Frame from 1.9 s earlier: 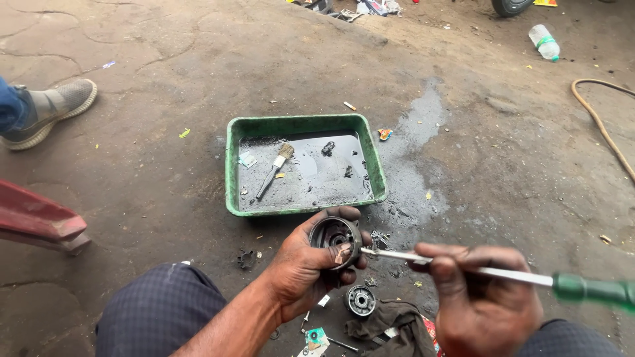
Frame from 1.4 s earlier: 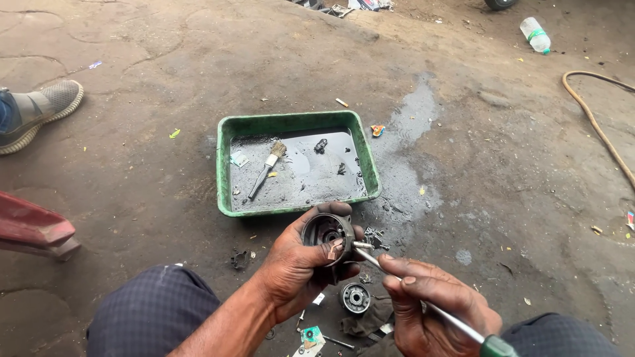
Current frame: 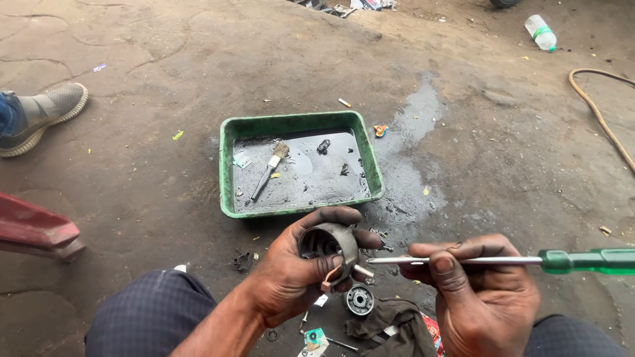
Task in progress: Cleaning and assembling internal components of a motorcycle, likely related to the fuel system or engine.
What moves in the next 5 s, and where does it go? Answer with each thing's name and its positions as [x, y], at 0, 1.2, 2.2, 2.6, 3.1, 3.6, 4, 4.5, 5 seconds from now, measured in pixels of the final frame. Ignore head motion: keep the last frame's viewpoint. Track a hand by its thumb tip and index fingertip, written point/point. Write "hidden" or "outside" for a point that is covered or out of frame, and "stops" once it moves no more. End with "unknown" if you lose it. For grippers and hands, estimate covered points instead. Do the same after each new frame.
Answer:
round black metal motor housing with stud: [328, 252] [328, 248] [322, 243] [324, 243] [321, 240] [327, 244] [327, 243] [327, 243] [320, 233]
green-handled screwdriver: [521, 261] [515, 261] [501, 266] [494, 279] [503, 268] [492, 254] [497, 253] [497, 268] [494, 292]
left hand: [343, 258]/[354, 214] [341, 252]/[351, 213] [339, 247]/[341, 213] [343, 249]/[344, 214] [339, 243]/[339, 210] [345, 252]/[349, 216] [345, 249]/[348, 214] [348, 253]/[351, 216] [337, 238]/[337, 206]
right hand: [446, 254]/[454, 255] [433, 256]/[442, 250] [408, 252]/[416, 251] [399, 260]/[415, 257] [414, 251]/[422, 251] [409, 248]/[419, 250] [418, 246]/[428, 246] [403, 253]/[415, 254] [400, 258]/[411, 259]

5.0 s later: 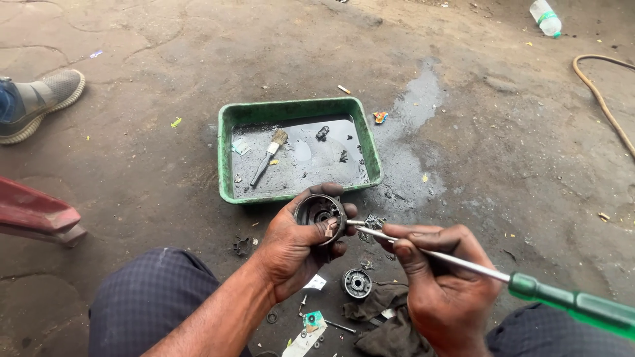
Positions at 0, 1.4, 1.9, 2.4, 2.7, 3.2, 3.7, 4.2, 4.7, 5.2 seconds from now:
round black metal motor housing with stud: [320, 218] [301, 194] [290, 191] [282, 189] [279, 186] [280, 189] [305, 202] [319, 204] [319, 207] [323, 213]
green-handled screwdriver: [496, 275] [286, 335] outside outside outside outside outside outside hidden hidden
small black washer: [312, 319] [312, 319] hidden hidden hidden hidden [319, 215] [338, 216] [342, 208] [336, 210]
left hand: [338, 223]/[338, 192] [310, 197]/[318, 164] [297, 185]/[308, 164] [286, 183]/[297, 160] [282, 181]/[293, 159] [292, 183]/[293, 161] [322, 200]/[327, 177] [335, 204]/[338, 182] [332, 201]/[339, 180] [338, 208]/[346, 184]
right hand: [401, 242]/[412, 243] [328, 356]/[326, 348] [313, 311]/[316, 302] [322, 308]/[324, 302] [331, 315]/[331, 311] [333, 230]/[329, 227] [355, 211]/[349, 206] [365, 213]/[359, 207] [359, 220]/[356, 205] [353, 224]/[363, 207]

